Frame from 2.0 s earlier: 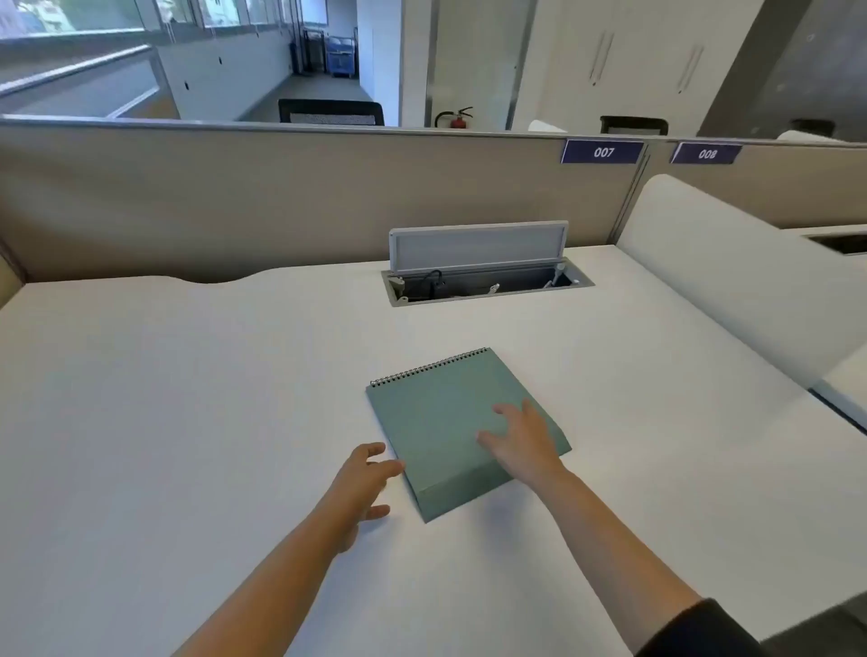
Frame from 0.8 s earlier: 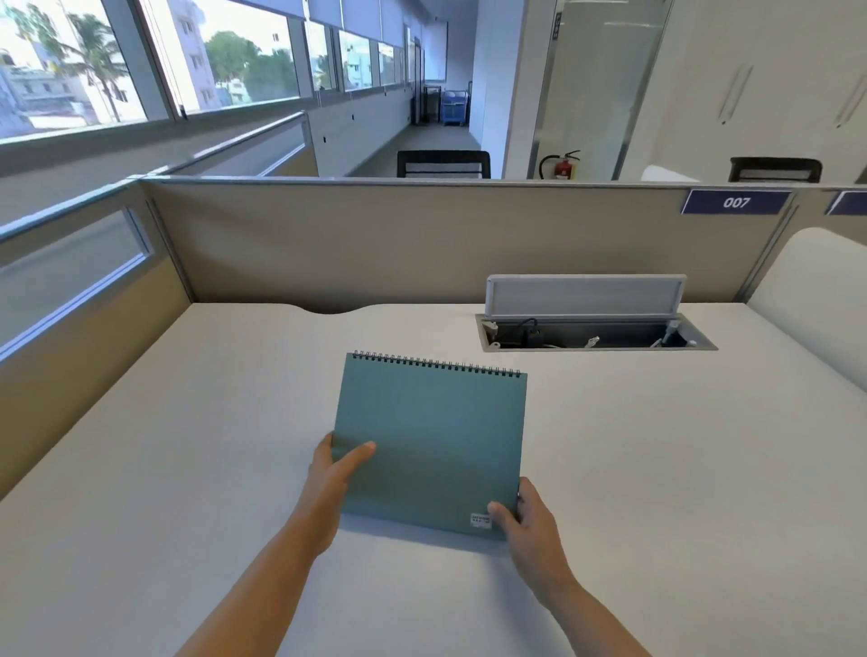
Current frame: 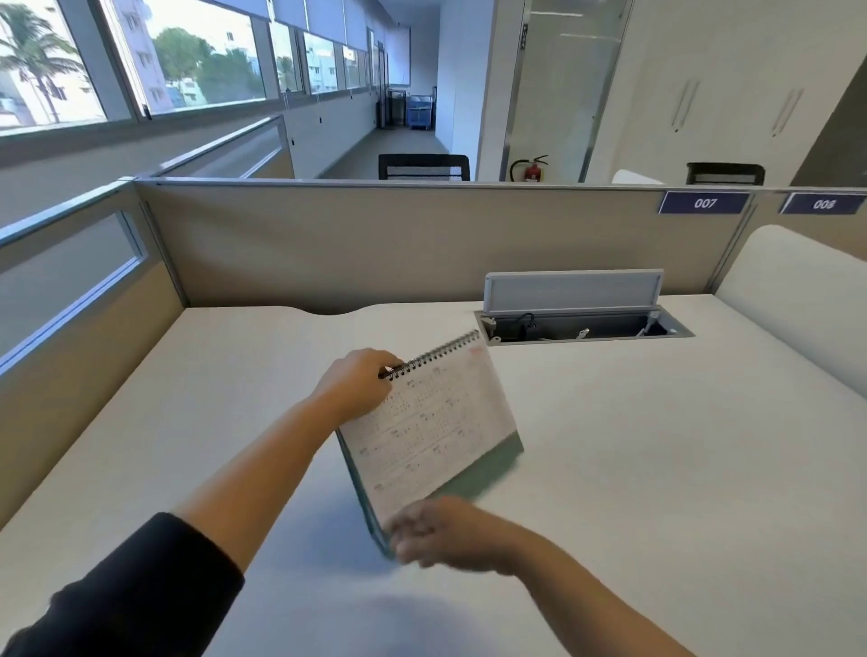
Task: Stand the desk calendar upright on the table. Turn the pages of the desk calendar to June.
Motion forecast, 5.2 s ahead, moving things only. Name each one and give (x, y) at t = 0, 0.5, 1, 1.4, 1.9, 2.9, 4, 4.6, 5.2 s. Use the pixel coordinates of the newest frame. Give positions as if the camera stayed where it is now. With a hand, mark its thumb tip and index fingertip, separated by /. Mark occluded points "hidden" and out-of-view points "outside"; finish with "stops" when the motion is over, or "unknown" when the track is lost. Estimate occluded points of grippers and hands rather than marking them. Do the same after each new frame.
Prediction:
left hand: (388, 375)/(405, 365) (381, 368)/(394, 342) (345, 459)/(339, 432) (347, 466)/(339, 435) (344, 447)/(350, 447) (334, 442)/(337, 426) (331, 468)/(333, 445) (318, 371)/(350, 386) (332, 434)/(335, 422)
right hand: (396, 550)/(383, 534) (510, 440)/(515, 425) (518, 460)/(508, 449) (522, 463)/(504, 452) (510, 442)/(511, 447) (519, 460)/(505, 443) (510, 477)/(503, 451) (532, 459)/(518, 461) (521, 475)/(516, 447)

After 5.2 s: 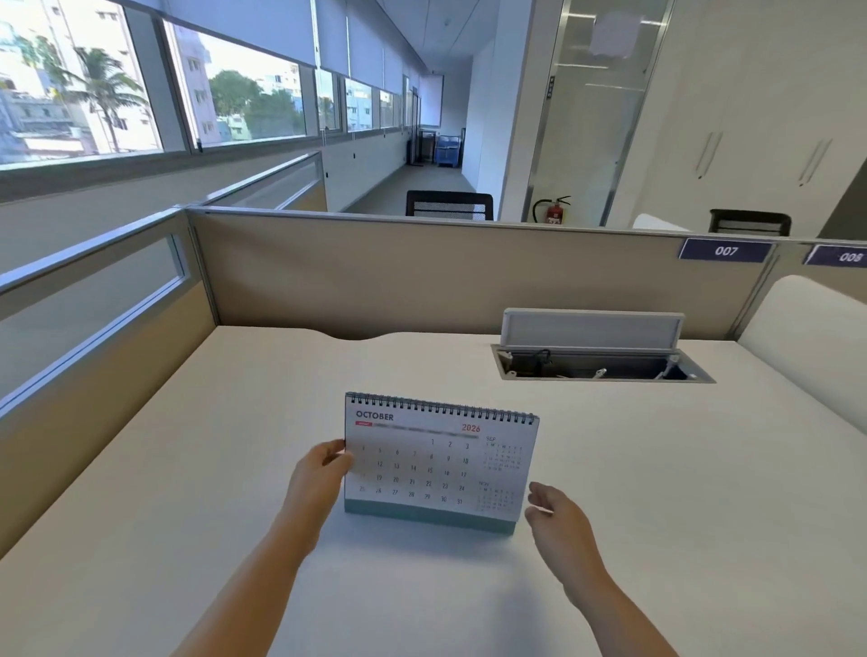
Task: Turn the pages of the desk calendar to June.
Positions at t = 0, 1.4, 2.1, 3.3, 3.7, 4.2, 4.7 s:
left hand: (349, 456)/(352, 445) (338, 497)/(340, 477) (311, 459)/(377, 475) (347, 502)/(349, 490) (345, 470)/(358, 462) (298, 385)/(306, 402) (328, 429)/(359, 433)
right hand: (531, 512)/(527, 484) (513, 523)/(526, 512) (410, 580)/(424, 511) (417, 429)/(400, 405) (390, 552)/(409, 453) (505, 361)/(516, 381) (486, 421)/(501, 429)

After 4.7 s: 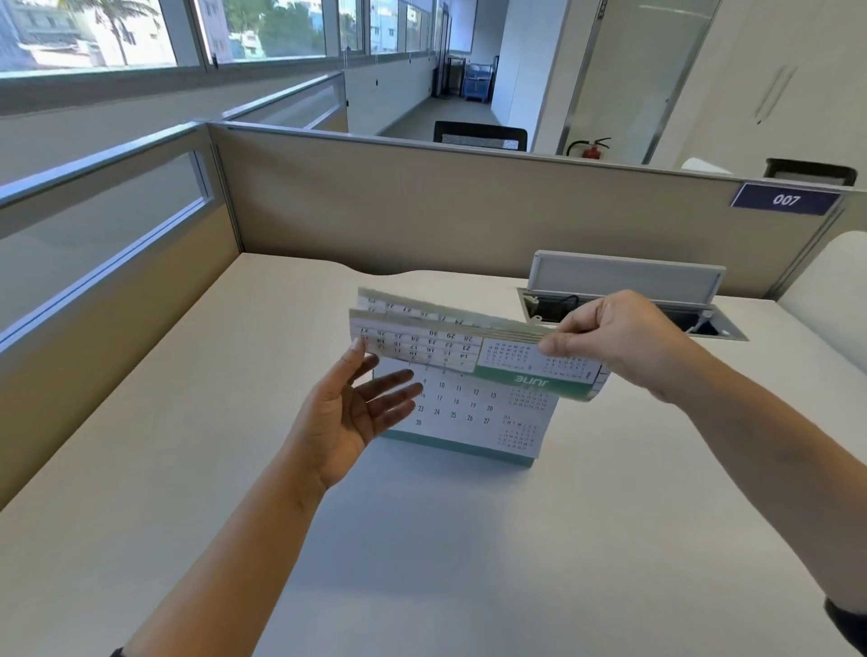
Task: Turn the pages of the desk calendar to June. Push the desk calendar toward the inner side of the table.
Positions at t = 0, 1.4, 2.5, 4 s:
green spiral-bound desk calendar: (466, 393) (438, 394) (428, 376) (438, 279)
left hand: (365, 346)/(392, 355) (506, 382)/(434, 357) (342, 411)/(324, 381) (384, 302)/(385, 297)
right hand: (527, 348)/(541, 358) (483, 409)/(485, 406) (529, 420)/(535, 406) (494, 297)/(494, 294)

